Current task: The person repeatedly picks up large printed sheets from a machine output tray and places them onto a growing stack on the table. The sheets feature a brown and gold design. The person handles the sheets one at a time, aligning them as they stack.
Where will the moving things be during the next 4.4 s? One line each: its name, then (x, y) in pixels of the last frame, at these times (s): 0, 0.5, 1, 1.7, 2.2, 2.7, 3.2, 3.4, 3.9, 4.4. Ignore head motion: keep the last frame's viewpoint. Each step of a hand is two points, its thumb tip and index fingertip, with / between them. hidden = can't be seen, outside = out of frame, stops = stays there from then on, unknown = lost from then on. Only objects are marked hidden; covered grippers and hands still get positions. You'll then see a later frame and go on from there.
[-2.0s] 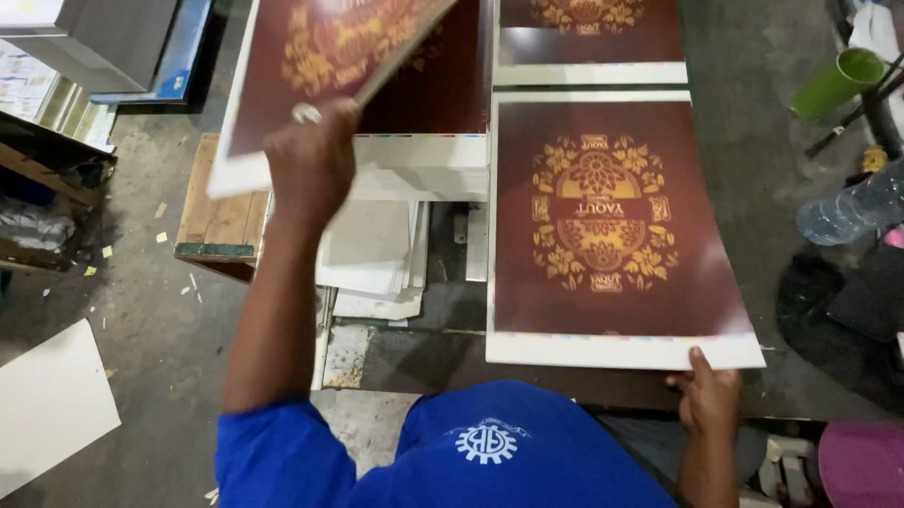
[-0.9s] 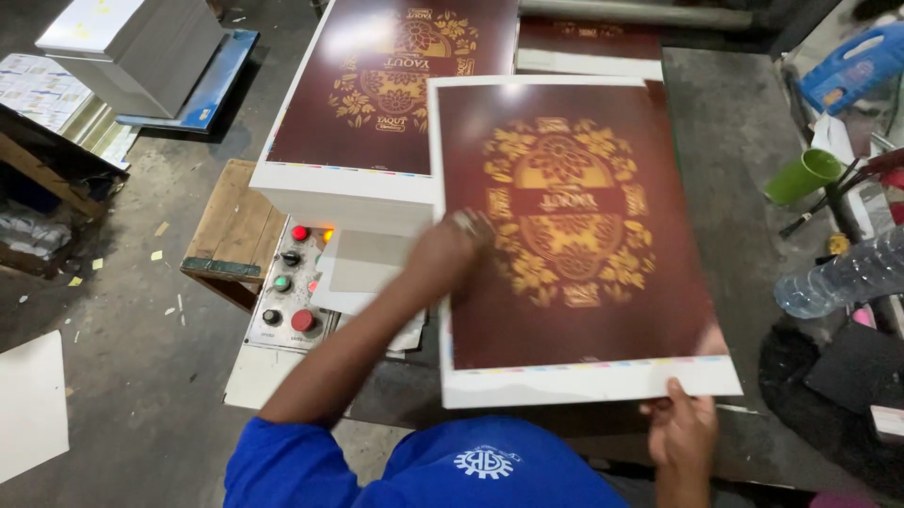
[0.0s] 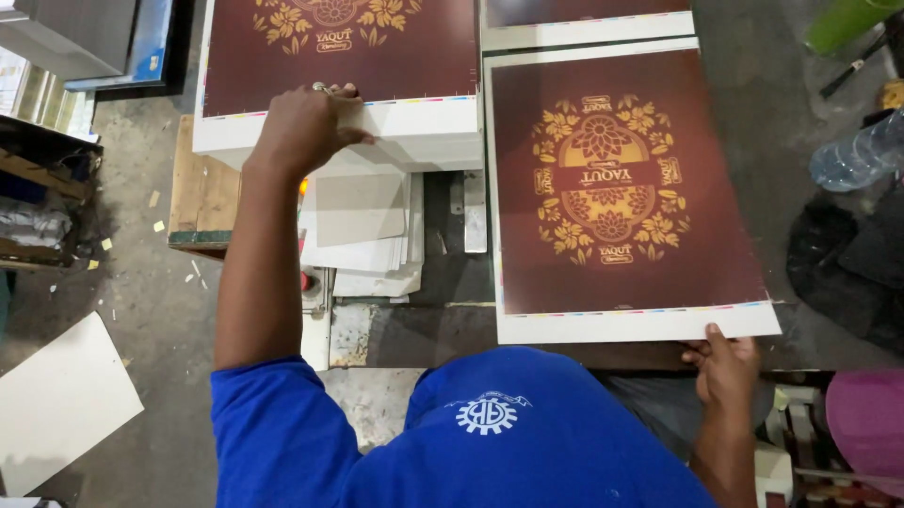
brown and gold printed sheet: (607, 176) (609, 19) (609, 19) (609, 19) (609, 19) hidden hidden hidden hidden hidden
brown and gold printed sheet: (336, 21) (303, 1) (438, 78) (635, 162) (608, 161) (594, 87) (594, 87) (594, 87) (594, 87) hidden
brown and gold printed sheet: hidden (419, 53) (419, 53) (340, 18) (355, 22) (375, 37) (475, 79) (558, 108) (616, 171) (599, 147)
brown and gold printed sheet: hidden hidden hidden hidden hidden (213, 59) (213, 59) (213, 59) (311, 52) (327, 62)
left hand: (372, 141)/(359, 101) (323, 86)/(327, 88) (538, 283)/(540, 263) (396, 135)/(388, 99) (393, 128)/(393, 131) (462, 201)/(454, 186) (554, 271)/(537, 245) (427, 123)/(430, 113) (390, 122)/(377, 96) (438, 142)/(428, 143)
right hand: (711, 324)/(715, 315) (687, 268)/(705, 259) (591, 245)/(577, 239) (728, 323)/(733, 317) (690, 304)/(694, 298) (661, 254)/(671, 241) (625, 262)/(619, 253) (693, 289)/(695, 276) (727, 325)/(729, 322) (702, 286)/(708, 275)

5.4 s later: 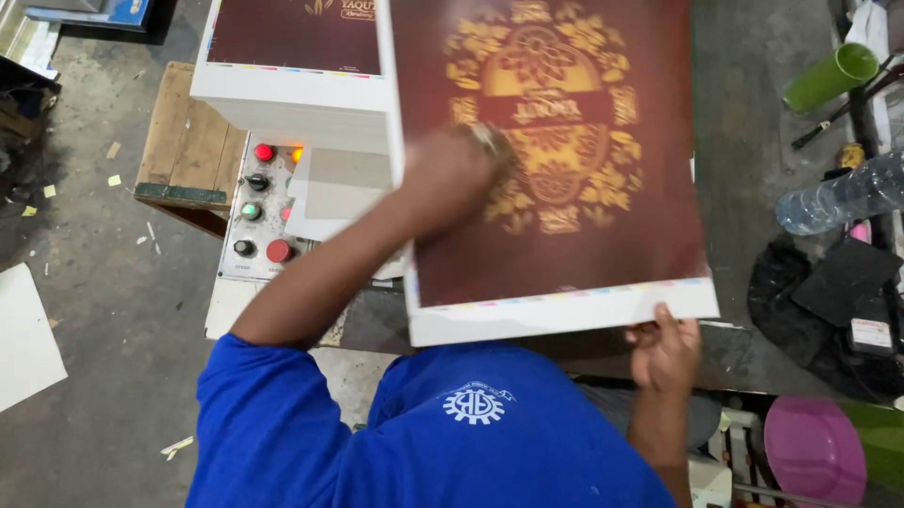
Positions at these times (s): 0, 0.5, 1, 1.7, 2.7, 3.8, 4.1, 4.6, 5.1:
brown and gold printed sheet: (607, 87) (608, 28) (608, 28) hidden hidden hidden hidden hidden hidden
brown and gold printed sheet: (544, 109) (622, 180) (606, 177) (639, 58) (639, 58) hidden hidden hidden hidden
brown and gold printed sheet: (297, 28) (364, 25) (381, 29) (480, 56) (629, 194) (638, 82) stops
brown and gold printed sheet: hidden hidden hidden (252, 36) (363, 23) (427, 35) (483, 80) (621, 147) (618, 192)
brown and gold printed sheet: hidden hidden hidden hidden hidden (249, 31) (249, 31) (249, 31) (369, 21)
left hand: (501, 169)/(497, 155) (424, 126)/(407, 67) (427, 93)/(418, 96) (543, 264)/(529, 244) (433, 122)/(411, 70) (516, 250)/(503, 228) (560, 290)/(565, 262) (438, 104)/(417, 58) (428, 85)/(415, 76)
right hand: (661, 305)/(662, 293) (705, 354)/(707, 347) (686, 335)/(687, 326) (587, 287)/(582, 259) (698, 352)/(701, 345) (599, 281)/(600, 261) (597, 277)/(591, 268) (687, 338)/(690, 329) (688, 351)/(689, 344)

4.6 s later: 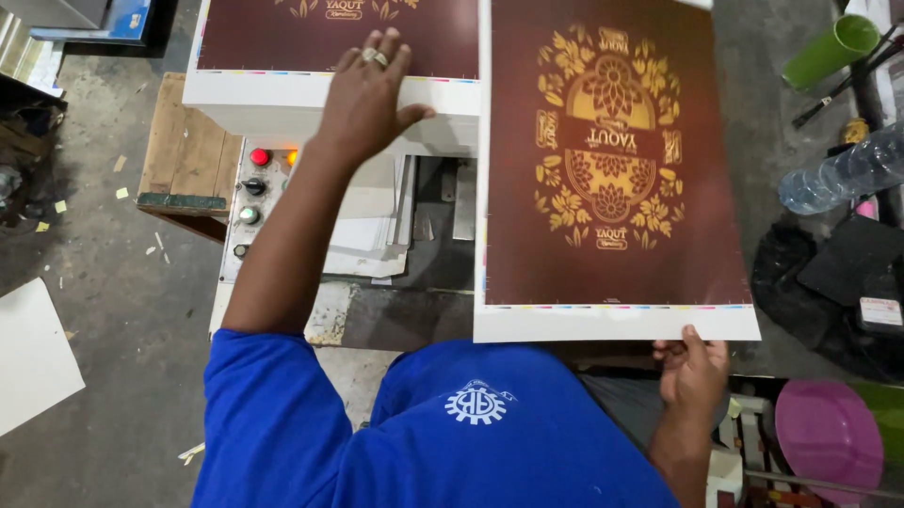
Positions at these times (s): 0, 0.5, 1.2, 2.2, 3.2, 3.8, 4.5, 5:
brown and gold printed sheet: (609, 137) (610, 183) (591, 92) hidden hidden hidden hidden hidden
brown and gold printed sheet: (342, 21) (345, 23) (382, 12) (613, 133) (612, 121) (591, 17) stops
brown and gold printed sheet: hidden hidden (206, 42) (206, 42) outside outside (558, 49) (616, 138)
left hand: (428, 102)/(404, 56) (416, 83)/(403, 75) (465, 183)/(456, 170) (421, 119)/(392, 66) (397, 78)/(380, 97) (365, 60)/(359, 65) (469, 173)/(455, 130) (425, 129)/(387, 74)
right hand: (689, 328)/(692, 319) (691, 341)/(692, 334) (647, 268)/(655, 254) (702, 327)/(704, 314) (680, 267)/(682, 259) (653, 188)/(658, 180) (649, 246)/(653, 235) (680, 293)/(686, 283)

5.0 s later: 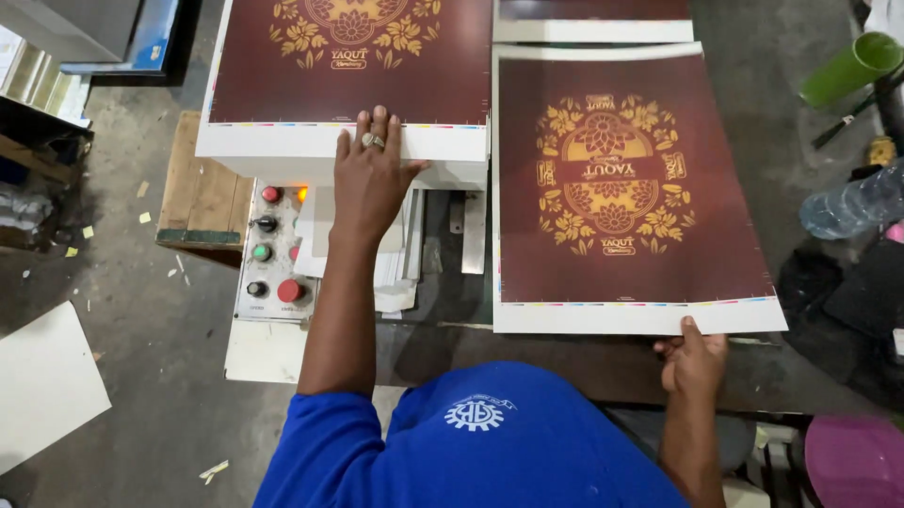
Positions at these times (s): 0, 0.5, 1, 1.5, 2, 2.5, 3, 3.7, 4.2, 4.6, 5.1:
brown and gold printed sheet: (610, 168) (594, 100) (612, 41) (612, 41) (612, 41) hidden hidden hidden hidden hidden hidden
brown and gold printed sheet: (353, 21) (344, 15) (436, 57) (567, 113) (620, 185) (603, 119) (630, 8) (630, 8) (630, 8) hidden hidden
brown and gold printed sheet: hidden hidden (360, 16) (360, 16) (360, 16) (365, 15) (472, 67) (597, 153) (611, 169) (596, 117) (627, 69)
brown and gold printed sheet: hidden hidden hidden hidden hidden hidden (276, 37) (276, 37) (356, 20) (366, 18) (457, 85)
left hand: (425, 164)/(388, 114) (397, 140)/(386, 139) (526, 241)/(515, 216) (448, 183)/(437, 156) (434, 165)/(409, 124) (411, 135)/(402, 129) (565, 272)/(549, 256) (430, 170)/(408, 107) (405, 118)/(399, 113) (411, 144)/(406, 134) (566, 302)/(565, 279)
right hand: (685, 316)/(691, 307) (660, 216)/(659, 211) (569, 262)/(563, 236) (668, 305)/(674, 294) (697, 341)/(703, 328) (677, 250)/(678, 243) (579, 282)/(569, 258) (691, 330)/(698, 319) (692, 318)/(696, 308) (678, 252)/(677, 246) (589, 280)/(569, 267)

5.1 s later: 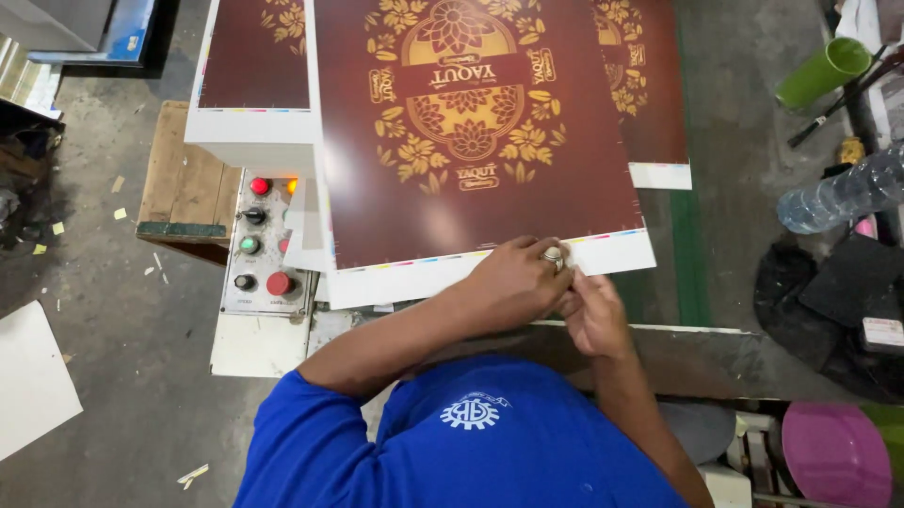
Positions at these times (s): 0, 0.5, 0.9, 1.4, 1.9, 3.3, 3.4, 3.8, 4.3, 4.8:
brown and gold printed sheet: (460, 75) (598, 130) (607, 190) (586, 131) (624, 80) (624, 80) hidden hidden hidden hidden
brown and gold printed sheet: (257, 49) (257, 49) (346, 35) (348, 31) (443, 78) (595, 165) (591, 152) (598, 16) stops
brown and gold printed sheet: hidden hidden hidden hidden (256, 63) (349, 35) (346, 36) (333, 23) (426, 42) (566, 112)
left hand: (563, 295)/(563, 272) (429, 145)/(411, 94) (412, 131)/(398, 108) (397, 111)/(392, 119) (559, 292)/(537, 274) (417, 141)/(388, 125) (413, 134)/(393, 118) (403, 151)/(377, 135) (522, 237)/(523, 214) (436, 143)/(415, 106)
right hand: (583, 275)/(563, 262) (688, 320)/(690, 308) (694, 340)/(696, 334) (660, 266)/(656, 259) (576, 294)/(564, 267) (671, 333)/(677, 318) (667, 316)/(675, 304) (663, 238)/(663, 230) (561, 259)/(550, 240) (662, 298)/(665, 285)

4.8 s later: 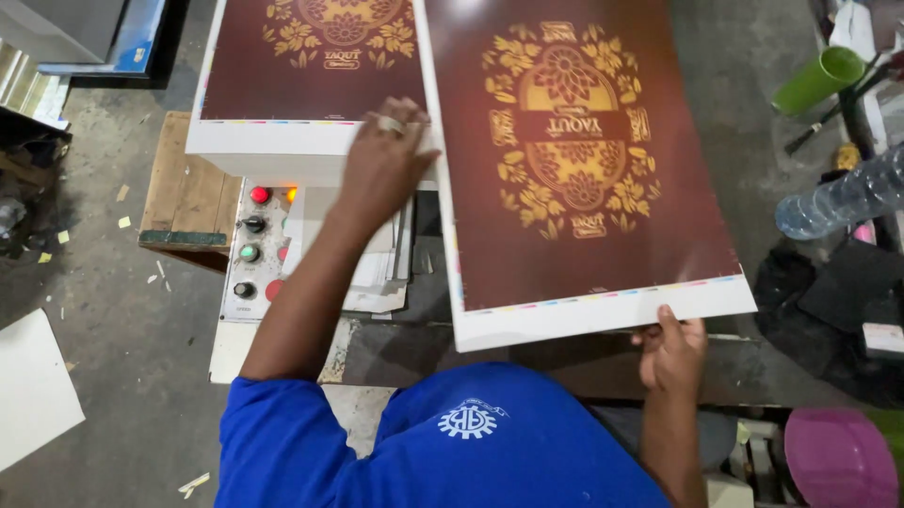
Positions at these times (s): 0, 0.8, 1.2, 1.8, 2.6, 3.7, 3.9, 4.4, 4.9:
brown and gold printed sheet: (569, 126) (593, 143) (579, 99) (579, 99) (579, 99) hidden hidden hidden hidden
brown and gold printed sheet: (336, 28) (354, 33) (332, 27) (507, 79) (591, 182) (585, 30) stops
brown and gold printed sheet: hidden hidden hidden (304, 52) (367, 41) (509, 88) (555, 125) (597, 200) (590, 162)
brown and gold printed sheet: hidden hidden hidden hidden hidden (296, 61) (296, 61) (349, 45) (343, 46)
left hand: (441, 154)/(420, 118) (420, 144)/(409, 137) (377, 85)/(348, 107) (590, 284)/(577, 273) (432, 190)/(404, 153) (527, 246)/(517, 211) (441, 168)/(428, 149) (423, 164)/(402, 122) (393, 118)/(388, 128)
right hand: (664, 307)/(667, 295) (659, 274)/(659, 268) (633, 294)/(636, 279) (546, 267)/(549, 257) (634, 326)/(635, 319) (605, 282)/(600, 270) (647, 308)/(649, 296) (675, 350)/(679, 340) (661, 298)/(663, 288)

